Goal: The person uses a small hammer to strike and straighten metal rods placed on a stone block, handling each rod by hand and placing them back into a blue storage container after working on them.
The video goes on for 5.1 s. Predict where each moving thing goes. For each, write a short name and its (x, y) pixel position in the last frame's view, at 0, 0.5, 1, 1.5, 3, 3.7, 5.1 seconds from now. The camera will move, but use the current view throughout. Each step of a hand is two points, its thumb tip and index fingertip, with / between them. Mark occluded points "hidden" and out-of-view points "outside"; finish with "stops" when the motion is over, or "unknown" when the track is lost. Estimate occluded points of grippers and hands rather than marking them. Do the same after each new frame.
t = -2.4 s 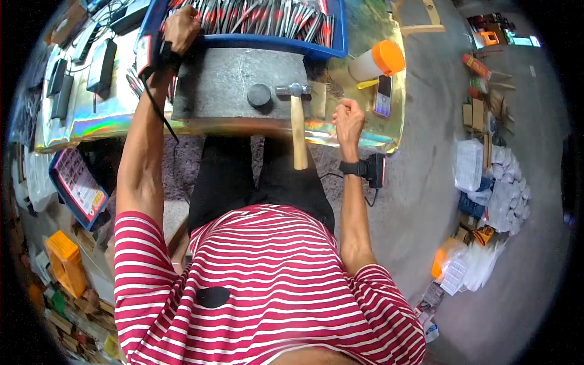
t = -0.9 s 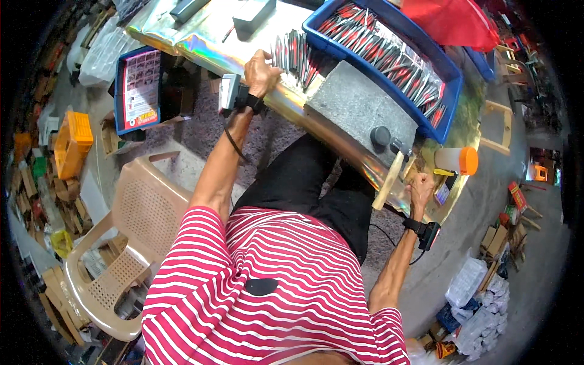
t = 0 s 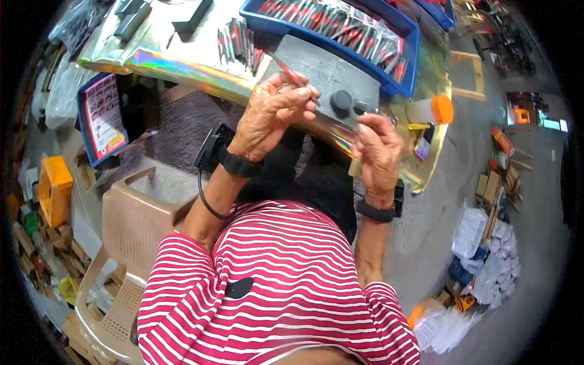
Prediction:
small hammer with wooden handle: (360, 130) (360, 130) (360, 130) (360, 130) (360, 130) (366, 134) (403, 129)
thin red and black metal rod: (292, 76) (318, 103) (316, 96) (320, 99) (337, 79) (340, 82) (353, 96)
left hand: (304, 89)/(305, 78) (327, 108)/(330, 107) (334, 116)/(330, 106) (336, 117)/(337, 113) (344, 91)/(343, 89) (341, 92)/(342, 89) (349, 103)/(349, 97)
right hand: (364, 127)/(362, 119) (351, 129)/(351, 122) (345, 132)/(348, 125) (341, 131)/(344, 127) (370, 150)/(368, 147) (352, 147)/(349, 152) (401, 149)/(407, 142)

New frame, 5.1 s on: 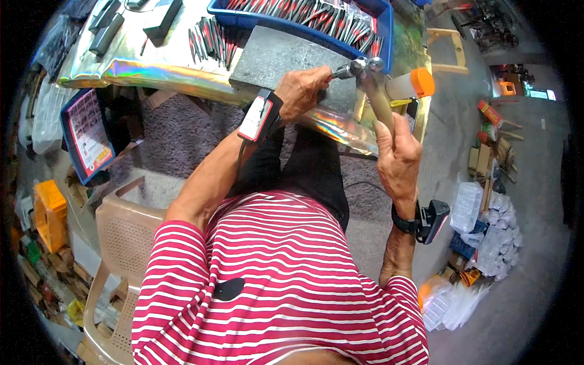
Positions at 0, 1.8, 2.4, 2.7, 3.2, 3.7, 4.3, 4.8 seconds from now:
small hammer with wooden handle: (378, 99) (344, 110) stops
thin red and black metal rod: (328, 78) (297, 21) hidden hidden hidden hidden hidden hidden
left hand: (325, 85)/(324, 79) (301, 29)/(298, 23) (292, 14)/(285, 7) (282, 6)/outside (198, 56)/(198, 51) (190, 61)/(187, 56) (192, 54)/(188, 48) (190, 57)/(187, 49)
right hand: (381, 123)/(387, 115) (342, 119)/(332, 128) (369, 122)/(364, 124) (369, 115)/(369, 113) (369, 109)/(369, 108) (370, 107)/(373, 111) (367, 117)/(368, 121) (367, 120)/(368, 119)

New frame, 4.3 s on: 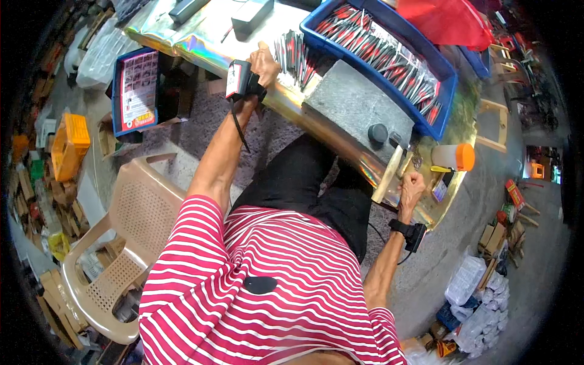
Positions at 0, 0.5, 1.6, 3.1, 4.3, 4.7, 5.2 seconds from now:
thin red and black metal rod: hidden hidden hidden (269, 60) (265, 63) (291, 69) (351, 93)
right hand: (407, 173)/(406, 177) (406, 176)/(408, 175) (403, 180)/(404, 178) (402, 181)/(403, 180) (402, 181)/(405, 181) (411, 184)/(413, 183) (419, 184)/(421, 181)

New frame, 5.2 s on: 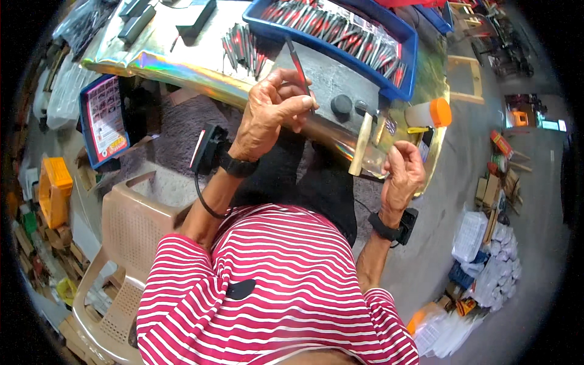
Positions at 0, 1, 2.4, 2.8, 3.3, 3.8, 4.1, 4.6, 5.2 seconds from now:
thin red and black metal rod: (299, 69) (339, 110) (336, 114) (334, 111) (331, 113) (325, 119) stops
left hand: (310, 98)/(308, 80) (347, 127)/(350, 119) (346, 131)/(349, 123) (347, 131)/(347, 123) (343, 132)/(342, 124) (336, 135)/(335, 128) stops
right hand: (395, 148)/(397, 144) (358, 148)/(358, 142) (353, 148)/(359, 144) (352, 144)/(357, 142) (349, 146)/(353, 143) (343, 149)/(346, 146) stops

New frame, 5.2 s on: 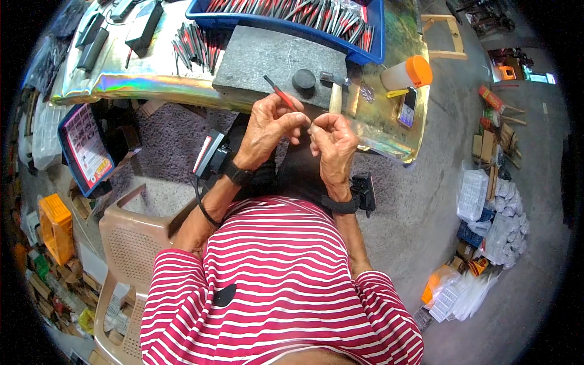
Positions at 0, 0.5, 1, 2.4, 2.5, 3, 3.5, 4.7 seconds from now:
thin red and black metal rod: (285, 99) (283, 101) (281, 103) (286, 72) (287, 71) (292, 57) (288, 58) (293, 56)
right hand: (314, 126)/(317, 123) (313, 128)/(314, 124) (312, 128)/(314, 127) (322, 112)/(322, 101) (322, 113)/(322, 102) (343, 127)/(344, 119) (344, 130)/(344, 122) (344, 129)/(344, 124)

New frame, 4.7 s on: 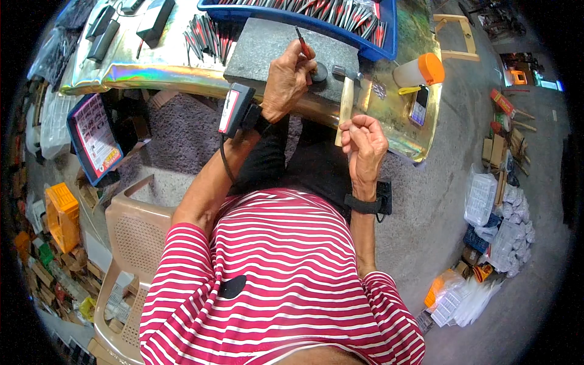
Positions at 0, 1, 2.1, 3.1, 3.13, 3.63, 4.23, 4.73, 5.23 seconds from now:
small hammer with wooden handle: (347, 99) (347, 99) (347, 101) (383, 86) (385, 86) (390, 81) (404, 79) (355, 104) (347, 103)
thin red and black metal rod: (306, 49) (311, 52) (325, 63) (329, 65) (330, 65) (332, 66) (329, 65) (289, 48) (285, 44)
left hand: (314, 62)/(312, 57) (314, 63)/(314, 57) (315, 76)/(322, 64) (327, 75)/(327, 66) (327, 75)/(327, 66) (326, 75)/(330, 67) (324, 75)/(327, 67) (308, 57)/(309, 55) (301, 44)/(301, 48)
right hand: (356, 123)/(356, 118) (355, 122)/(354, 116) (339, 117)/(335, 119) (392, 117)/(400, 106) (391, 118)/(398, 107) (394, 116)/(397, 107) (397, 109)/(401, 103) (355, 116)/(346, 121) (349, 111)/(336, 118)

